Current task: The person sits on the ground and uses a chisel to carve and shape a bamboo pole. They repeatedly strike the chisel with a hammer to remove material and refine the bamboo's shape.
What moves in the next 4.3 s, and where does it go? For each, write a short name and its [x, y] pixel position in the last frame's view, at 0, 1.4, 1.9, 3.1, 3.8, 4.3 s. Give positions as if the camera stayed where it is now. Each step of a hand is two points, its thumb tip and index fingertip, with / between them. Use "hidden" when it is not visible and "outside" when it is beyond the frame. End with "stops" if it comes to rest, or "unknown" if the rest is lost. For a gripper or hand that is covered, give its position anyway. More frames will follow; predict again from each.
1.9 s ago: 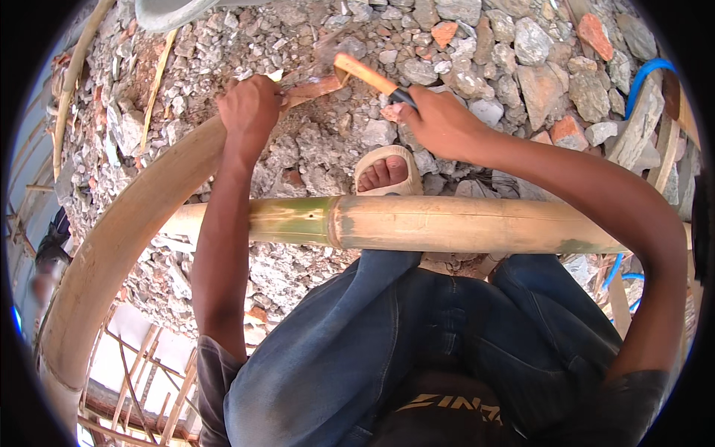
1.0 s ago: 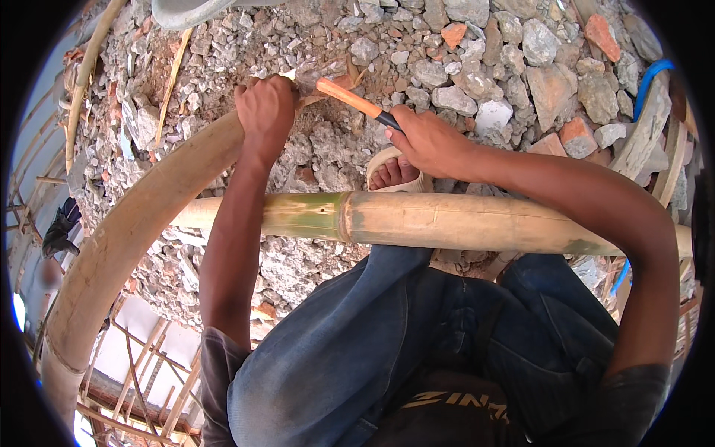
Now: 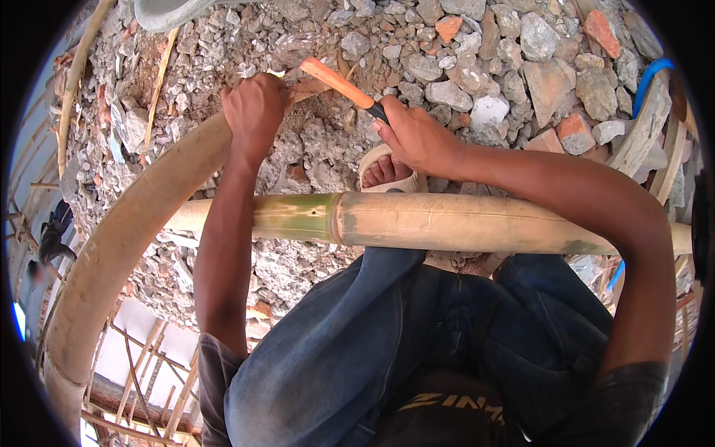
claw hammer with orange and black handle: [353, 94] [347, 104] [351, 102] [378, 76] [560, 180] hidden
cut bamboo pole with green patch: [425, 221] [425, 221] [425, 221] [393, 224] [347, 316] [568, 374]
left hand: [288, 91]/[274, 94] [286, 93]/[277, 94] [286, 92]/[277, 94] [251, 233]/[221, 218] [234, 261]/[207, 251] [187, 367]/[163, 389]
right hand: [376, 129]/[388, 124] [367, 129]/[382, 124] [372, 128]/[386, 123] [401, 105]/[417, 94] [547, 284]/[585, 218] unknown

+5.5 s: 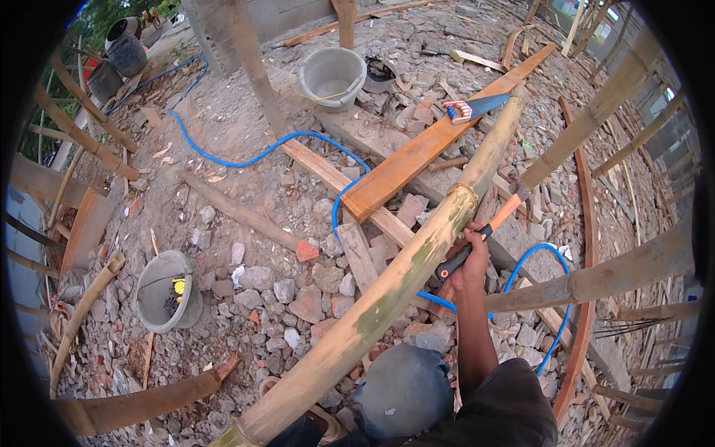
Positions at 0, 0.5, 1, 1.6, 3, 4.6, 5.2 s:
claw hammer with orange and black handle: [494, 223] [532, 186] [500, 289] [251, 269] [256, 383] [249, 384] [243, 390]
cut bamboo pole with green patch: [380, 304] [402, 216] [341, 251] stops
left hand: outside/[200, 444] [380, 259]/[359, 244] [384, 278]/[384, 266] [223, 378]/[227, 374] [224, 372]/[227, 369] [149, 441]/[128, 416] [154, 436]/[131, 402]
right hand: [468, 231]/[471, 226] [495, 198]/[496, 189] [480, 302]/[480, 293] [259, 299]/[265, 294] [253, 394]/[262, 394] [247, 397]/[255, 396] [245, 399]/[251, 396]

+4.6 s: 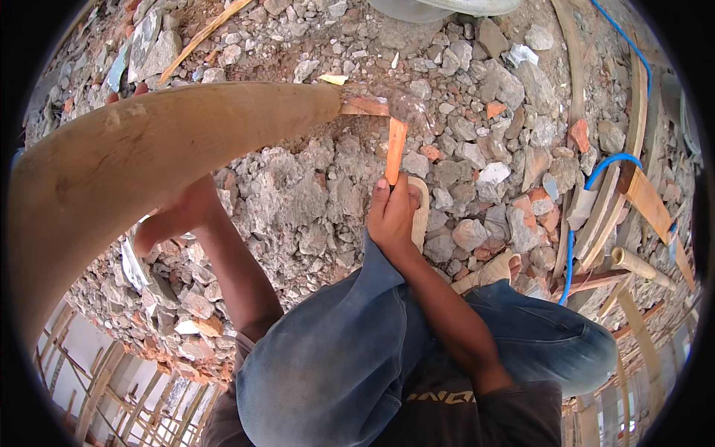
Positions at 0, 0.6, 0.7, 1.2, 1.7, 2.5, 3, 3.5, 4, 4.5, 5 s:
claw hammer with orange and black handle: [393, 167] [374, 163] [376, 160] [412, 155] [403, 158] [385, 159] [409, 159] [383, 155] [376, 155] [389, 163] [380, 161]
left hand: [135, 267]/[104, 136] [152, 248]/[131, 99] [176, 226]/[158, 136] [335, 107]/[347, 102] [341, 100]/[349, 100] [340, 101]/[347, 102] [341, 103]/[348, 102] [340, 101]/[347, 101] [340, 103]/[347, 102] [206, 181]/[220, 154] [161, 210]/[133, 96]
right hand: [375, 181]/[379, 184] [368, 180]/[375, 178] [371, 177]/[377, 178] [402, 167]/[405, 173] [396, 168]/[394, 177] [381, 173]/[386, 177] [385, 168]/[389, 173] [375, 167]/[382, 172] [376, 167]/[383, 172] [375, 174]/[378, 177] [372, 174]/[377, 177]

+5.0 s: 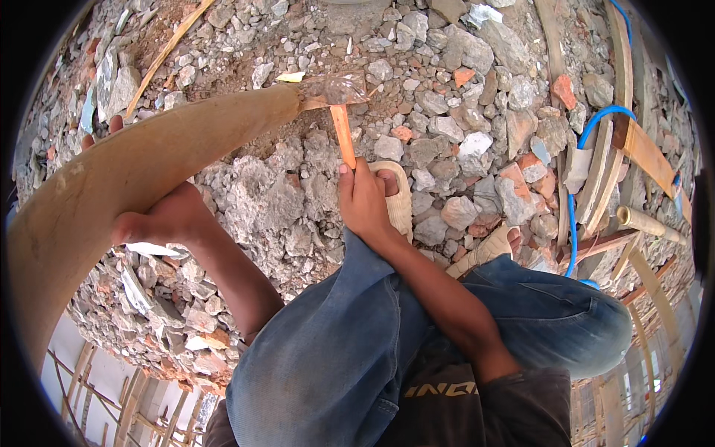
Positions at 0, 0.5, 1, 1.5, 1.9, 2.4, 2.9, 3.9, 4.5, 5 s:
claw hammer with orange and black handle: [347, 152] [358, 143] [376, 135] [380, 137] [361, 143] [346, 144] [349, 144] [373, 130] [353, 153] [349, 153]
left hand: [116, 250]/[89, 147] [111, 242]/[94, 147] [294, 126]/[309, 119] [297, 101]/[298, 96] [301, 101]/[306, 98] [305, 99]/[312, 96] [305, 101]/[311, 97] [293, 97]/[305, 91] [281, 144]/[295, 139] [201, 188]/[212, 166]
right hand: [340, 166]/[348, 169] [343, 161]/[349, 164] [365, 148]/[362, 156] [370, 150]/[370, 161] [356, 160]/[363, 167] [344, 161]/[354, 163] [339, 161]/[352, 159] [366, 143]/[372, 154] [344, 168]/[355, 171] [339, 171]/[348, 170]

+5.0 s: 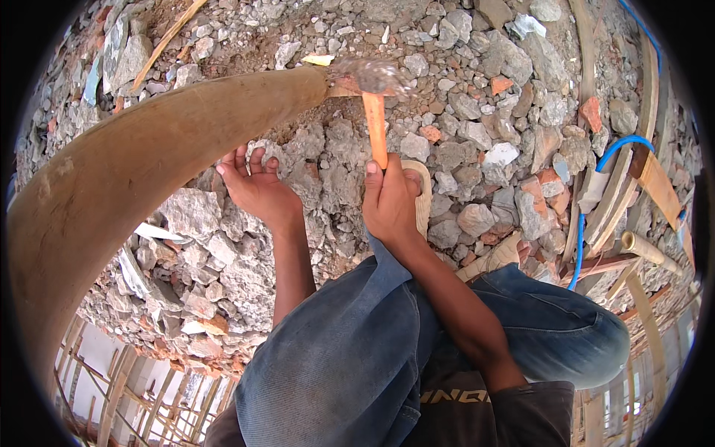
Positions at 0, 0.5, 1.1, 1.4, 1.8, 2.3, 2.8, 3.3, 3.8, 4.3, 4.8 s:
left hand: [214, 170]/[228, 145] [136, 303]/[78, 129] [134, 274]/[96, 108] [131, 276]/[96, 114] [131, 272]/[101, 107] [134, 279]/[98, 116] [135, 272]/[98, 112] [132, 273]/[101, 109] [135, 278]/[99, 114] [131, 271]/[92, 116] [136, 268]/[81, 132]

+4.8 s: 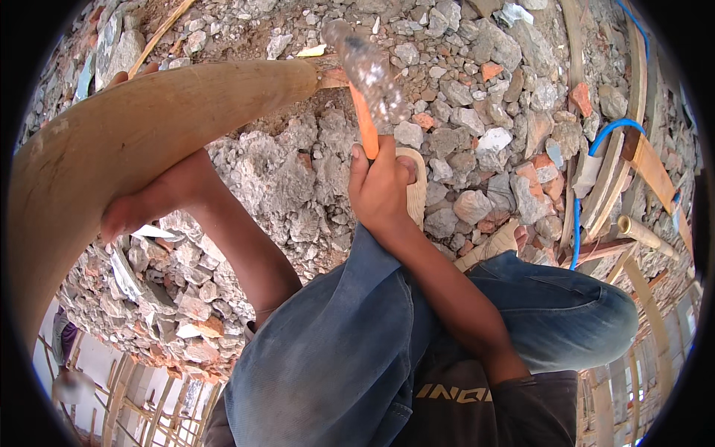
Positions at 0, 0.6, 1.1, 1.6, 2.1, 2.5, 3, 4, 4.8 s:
claw hammer with orange and black handle: [369, 135] [373, 137] [369, 128] [370, 130] [418, 122] [407, 129] [403, 127] [350, 172] [338, 128]
left hand: [122, 253]/[72, 121] [119, 253]/[79, 113] [117, 259]/[78, 113] [122, 259]/[85, 111] [112, 258]/[74, 118] [94, 283]/[63, 154] [98, 265]/[69, 142] [168, 113]/[144, 75] [180, 112]/[156, 77]
right hand: [352, 151]/[365, 153] [358, 148]/[370, 149] [355, 154]/[367, 156] [364, 144]/[372, 153] [406, 129]/[408, 141] [396, 139]/[402, 148] [389, 139]/[398, 147] [371, 186]/[382, 167] [346, 162]/[358, 144]

